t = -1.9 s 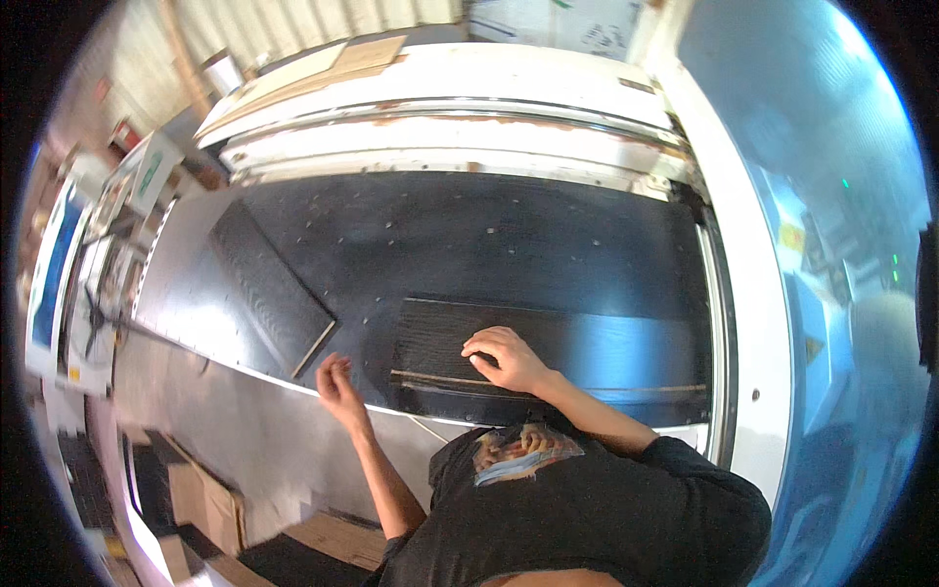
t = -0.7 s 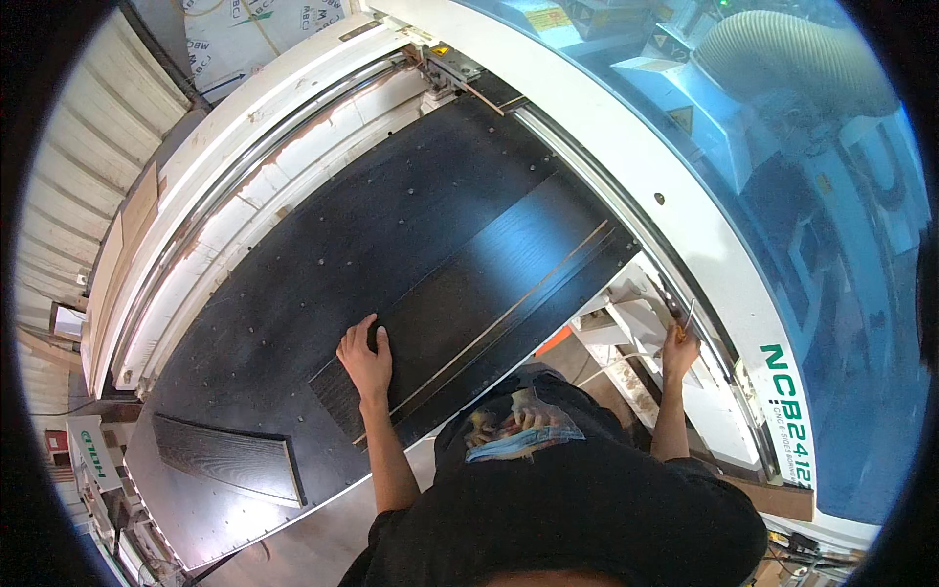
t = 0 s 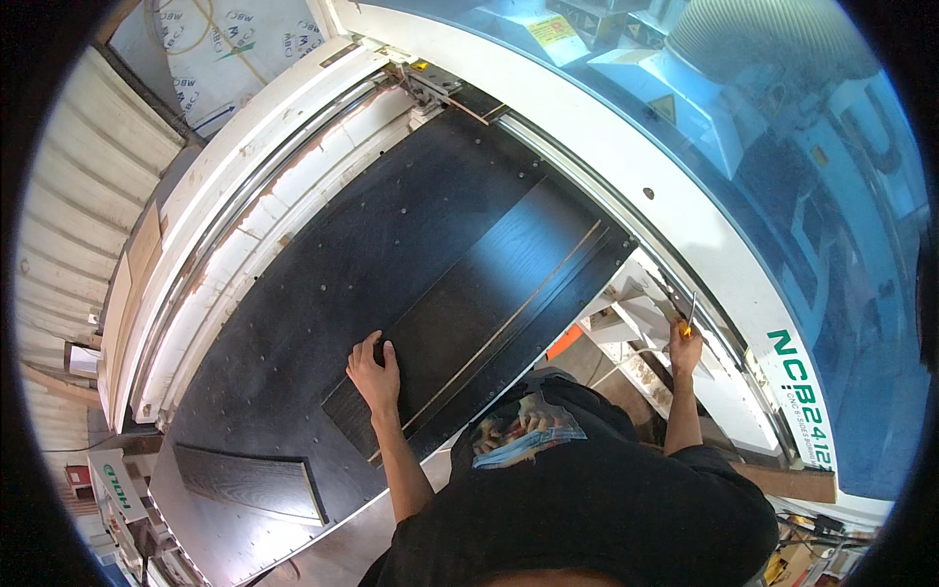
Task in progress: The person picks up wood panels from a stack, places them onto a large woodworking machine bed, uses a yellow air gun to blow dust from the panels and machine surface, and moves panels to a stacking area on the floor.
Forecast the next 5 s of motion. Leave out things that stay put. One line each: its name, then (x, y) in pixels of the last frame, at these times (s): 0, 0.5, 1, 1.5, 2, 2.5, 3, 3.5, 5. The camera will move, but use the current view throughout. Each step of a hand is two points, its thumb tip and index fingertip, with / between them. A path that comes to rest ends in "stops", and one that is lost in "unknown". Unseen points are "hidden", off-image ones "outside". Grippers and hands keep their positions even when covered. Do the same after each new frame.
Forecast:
yellow air gun: (687, 327) (685, 326) (682, 317) (531, 311) (585, 250) (572, 245) (511, 272) (520, 300) hidden
black grooved wood panel: (474, 103) (474, 103) (474, 103) (474, 103) (474, 103) (391, 167) (392, 196) (398, 232) (374, 261)
left hand: (386, 345)/(377, 334) (398, 328)/(392, 321) (409, 320)/(403, 314) (409, 319)/(404, 315) (409, 277)/(412, 274) (400, 168)/(383, 154) (392, 229)/(374, 211) (382, 272)/(364, 250) (334, 343)/(299, 349)
right hand: (673, 322)/(680, 324) (674, 320)/(680, 325) (673, 316)/(671, 310) (529, 326)/(537, 331) (579, 273)/(583, 284) (561, 272)/(570, 286) (509, 293)/(524, 300) (521, 319)/(530, 324) (501, 173)/(506, 153)

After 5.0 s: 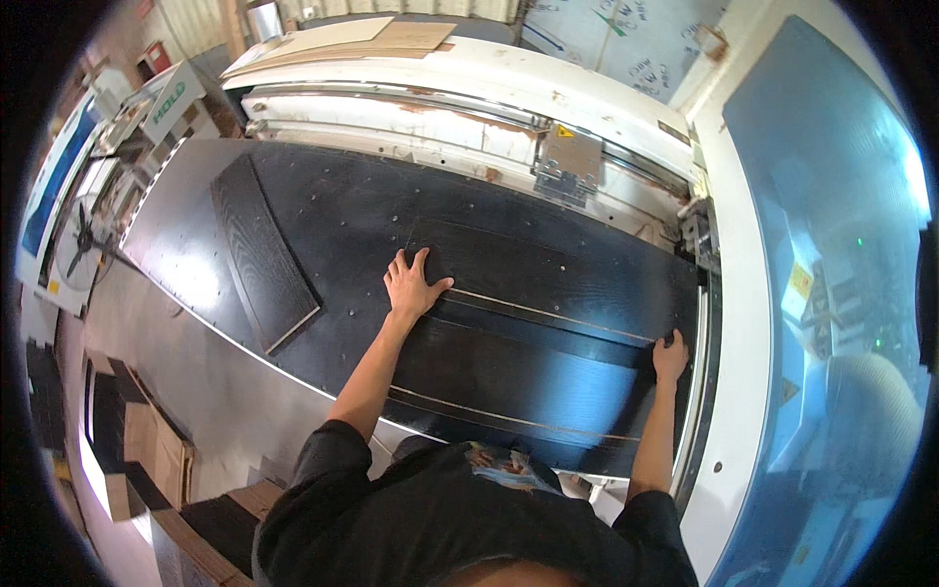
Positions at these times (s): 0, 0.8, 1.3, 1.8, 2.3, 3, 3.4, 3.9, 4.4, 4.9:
black grooved wood panel: (546, 282) (412, 297) (247, 261) (247, 249) (257, 240) (255, 243) stops
black grooved wood panel: (521, 382) (521, 382) (521, 382) (521, 382) (521, 382) (518, 386) (549, 318) (586, 259) (610, 256) (612, 252)
left hand: (450, 280)/(424, 248) (310, 267)/(292, 253) (285, 307)/(258, 299) (286, 289)/(263, 275) (283, 291)/(261, 280) (290, 279)/(269, 265) (474, 315)/(479, 275) (503, 264)/(510, 238) (531, 250)/(537, 227) (540, 249)/(543, 221)
right hand: (660, 337)/(677, 330) (563, 330)/(562, 330) (408, 397)/(396, 393) (476, 379)/(465, 377) (508, 392)/(511, 376) (534, 425)/(540, 390) (562, 358)/(570, 326) (617, 296)/(632, 272) (640, 288)/(678, 291) (640, 288)/(681, 290)

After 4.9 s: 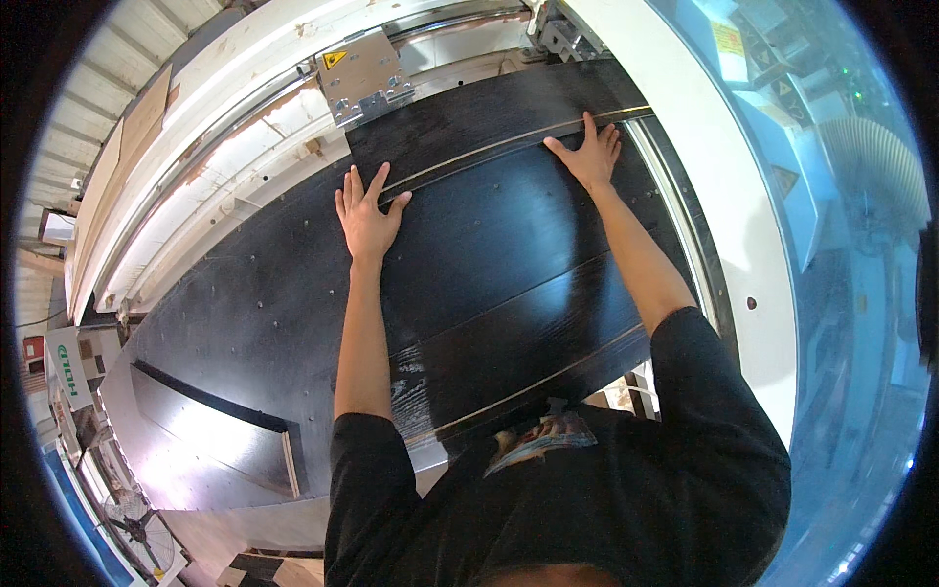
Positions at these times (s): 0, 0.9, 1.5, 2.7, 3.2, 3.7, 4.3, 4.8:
black grooved wood panel: (484, 125) (483, 128) (486, 128) (556, 98) stops
left hand: (406, 193)/(385, 163) (410, 194)/(353, 171) unknown
right hand: (542, 141)/(587, 111) (536, 144)/(579, 108) (536, 144)/(579, 110) (558, 122)/(579, 108) (568, 117)/(586, 109) (498, 275)/(495, 262) (597, 357)/(603, 346) (550, 395)/(553, 396)

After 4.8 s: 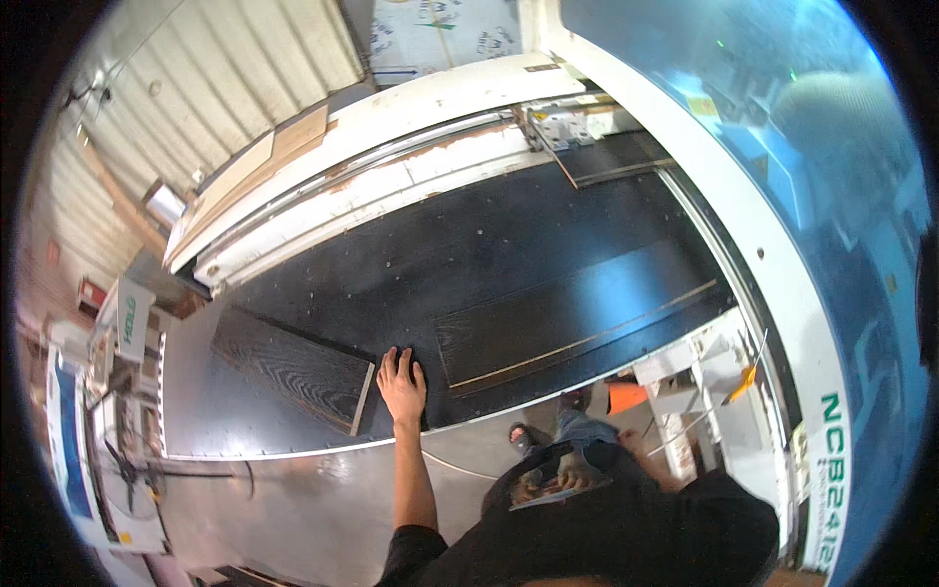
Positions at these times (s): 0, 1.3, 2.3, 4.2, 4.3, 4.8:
yellow air gun: (745, 379) (745, 377) (743, 376) (743, 378) (744, 378) (630, 370)
right hand: (619, 434)/(621, 438) (736, 372)/(740, 373) (733, 372)/(738, 370) (736, 370)/(741, 372) (736, 369)/(742, 372) (617, 378)/(617, 374)

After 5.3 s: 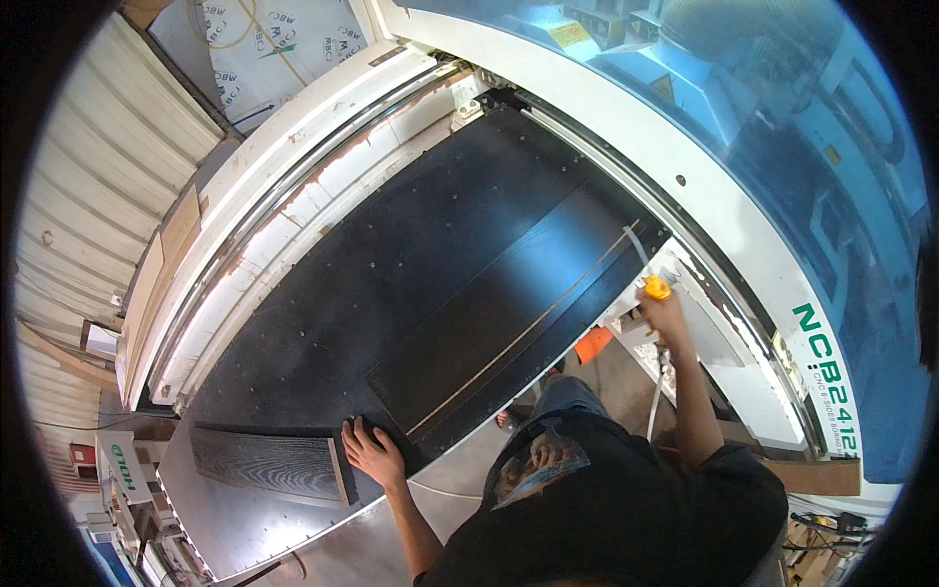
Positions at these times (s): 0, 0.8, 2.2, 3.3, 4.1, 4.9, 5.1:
yellow air gun: (656, 288) (689, 278) (592, 293) (593, 290) (594, 290) (569, 305) (585, 294)
left hand: (376, 431)/(357, 421) (435, 313)/(418, 293) (467, 292)/(451, 267) (469, 293)/(457, 275) stops
right hand: (638, 295)/(640, 303) (670, 281)/(670, 291) (573, 307)/(583, 314) (575, 306)/(583, 311) (576, 305)/(583, 310) (554, 315)/(570, 316) (565, 299)/(586, 303)

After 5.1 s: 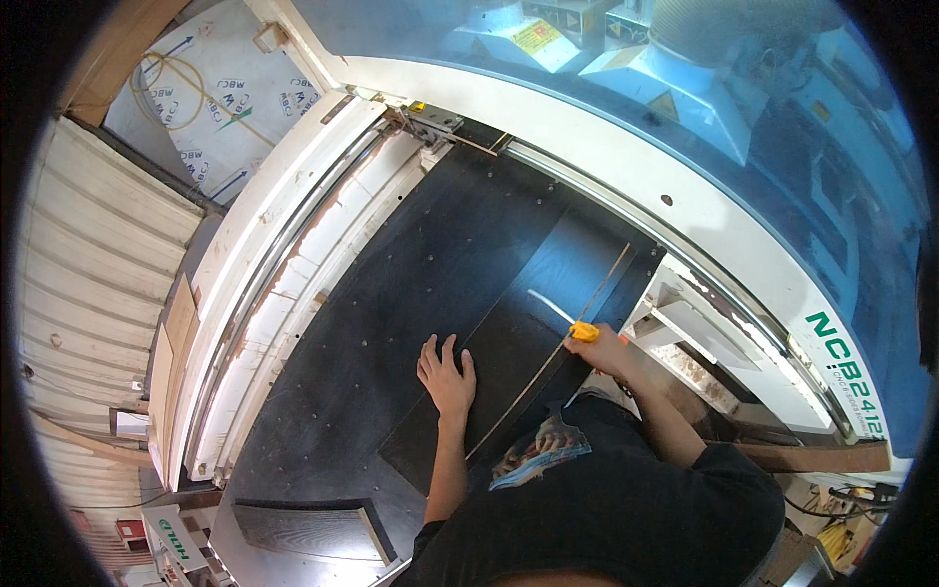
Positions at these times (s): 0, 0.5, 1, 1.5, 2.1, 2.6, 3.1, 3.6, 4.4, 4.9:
yellow air gun: (584, 332) (616, 307) (588, 334) (703, 305) (686, 306) stops
black grooved wood panel: (481, 138) (481, 138) (481, 138) (415, 238) (412, 307) (413, 317) (386, 434) (309, 549) (292, 536) (295, 536)
right hand: (564, 342)/(588, 336) (599, 312)/(610, 321) (568, 348)/(584, 348) (692, 296)/(698, 294) (586, 244)/(587, 229) (509, 193)/(522, 179) (488, 315)/(504, 303) (467, 421)/(467, 422) (475, 415)/(474, 415) (479, 407)/(476, 408)

